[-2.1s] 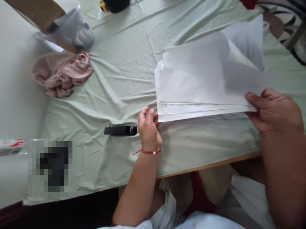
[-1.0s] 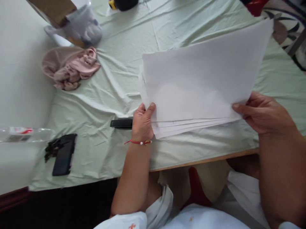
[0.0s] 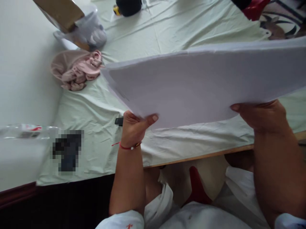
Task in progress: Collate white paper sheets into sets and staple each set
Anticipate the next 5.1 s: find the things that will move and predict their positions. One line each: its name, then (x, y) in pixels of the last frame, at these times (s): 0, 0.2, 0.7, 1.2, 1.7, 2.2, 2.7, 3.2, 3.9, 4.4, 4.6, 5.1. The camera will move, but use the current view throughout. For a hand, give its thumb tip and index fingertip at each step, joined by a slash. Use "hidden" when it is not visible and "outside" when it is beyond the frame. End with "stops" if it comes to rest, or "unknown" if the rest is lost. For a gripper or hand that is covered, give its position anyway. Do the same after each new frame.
stack of white paper sheets: (198, 86) (200, 94) (199, 93) (203, 109) (197, 88) (197, 91) (190, 98) (189, 97) (178, 101) (173, 104) (175, 101) (177, 100)
black stapler: (120, 121) (120, 121) (120, 121) (120, 121) (120, 121) (120, 121) (120, 121) (120, 121) (120, 121) (120, 121) (128, 122) (130, 123)
left hand: (160, 114)/(152, 107) (162, 112)/(156, 104) (163, 121)/(157, 111) (164, 121)/(160, 113) (161, 110)/(159, 108) (163, 113)/(160, 107) (160, 106)/(160, 108) (159, 107)/(158, 110) (140, 108)/(139, 108) (123, 111)/(122, 109) (128, 113)/(131, 113) (135, 113)/(138, 119)
right hand: (229, 108)/(241, 93) (223, 112)/(230, 98) (223, 115)/(230, 101) unknown

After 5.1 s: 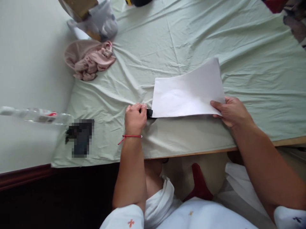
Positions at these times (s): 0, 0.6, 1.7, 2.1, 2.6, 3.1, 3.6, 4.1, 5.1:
stack of white paper sheets: (188, 94) (188, 93) (228, 73) (233, 70) (227, 70) (222, 75) (225, 73) (223, 72) (219, 82)
left hand: (145, 105)/(148, 111) (146, 105)/(149, 103) (186, 93)/(173, 99) (191, 95)/(176, 101) (183, 95)/(174, 103) (179, 93)/(171, 99) (180, 94)/(173, 99) (175, 96)/(173, 92) (175, 103)/(169, 95)
right hand: (206, 103)/(210, 102) (208, 102)/(210, 102) (254, 87)/(258, 83) (261, 84)/(265, 82) (255, 84)/(259, 83) (250, 84)/(253, 84) (251, 86)/(256, 85) (253, 85)/(256, 83) (240, 105)/(252, 96)

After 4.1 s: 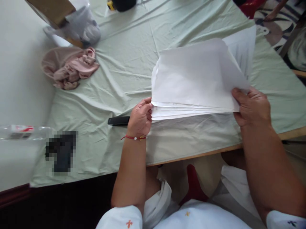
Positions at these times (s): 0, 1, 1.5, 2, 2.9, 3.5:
stack of white paper sheets: (200, 78) (196, 88) (198, 89) (196, 94) (199, 79) (199, 85)
left hand: (157, 102)/(155, 99) (156, 110)/(150, 103) (161, 119)/(156, 108) (160, 119)/(155, 109) (165, 114)/(161, 118) (163, 113)/(157, 119)
right hand: (229, 89)/(232, 86) (219, 109)/(229, 99) (220, 109)/(229, 94) unknown

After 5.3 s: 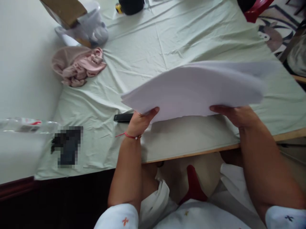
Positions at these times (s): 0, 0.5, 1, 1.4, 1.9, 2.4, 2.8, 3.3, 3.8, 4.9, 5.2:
stack of white paper sheets: (194, 91) (184, 104) (181, 102) (172, 98) (170, 99) (177, 100) (183, 100) (190, 97) (193, 94) stops
left hand: (158, 109)/(155, 101) (160, 111)/(158, 108) (154, 101)/(153, 103) (152, 99)/(150, 103) (149, 99)/(150, 100) (152, 101)/(152, 101) (156, 102)/(157, 103) (162, 110)/(158, 110) (162, 113)/(156, 113) (157, 111)/(153, 109) (138, 105)/(136, 103)
right hand: (210, 107)/(214, 97) (215, 93)/(217, 99) unknown

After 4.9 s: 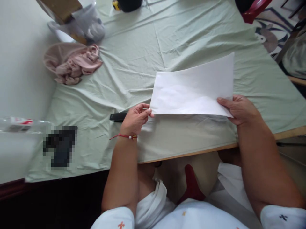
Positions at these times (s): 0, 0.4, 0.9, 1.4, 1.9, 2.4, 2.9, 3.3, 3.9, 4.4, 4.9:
black stapler: (120, 116) (120, 116) (114, 119) (127, 119) (141, 119) (142, 118) (143, 119) (143, 119) (144, 121) stops
left hand: (155, 110)/(151, 108) (135, 103)/(134, 102) (108, 108)/(102, 103) unknown
right hand: (215, 100)/(217, 99) (212, 100)/(213, 100) (212, 100)/(213, 99) (212, 100)/(213, 99) (213, 102)/(215, 101) (212, 102)/(213, 102) (213, 101)/(214, 102) (211, 101)/(212, 101) stops

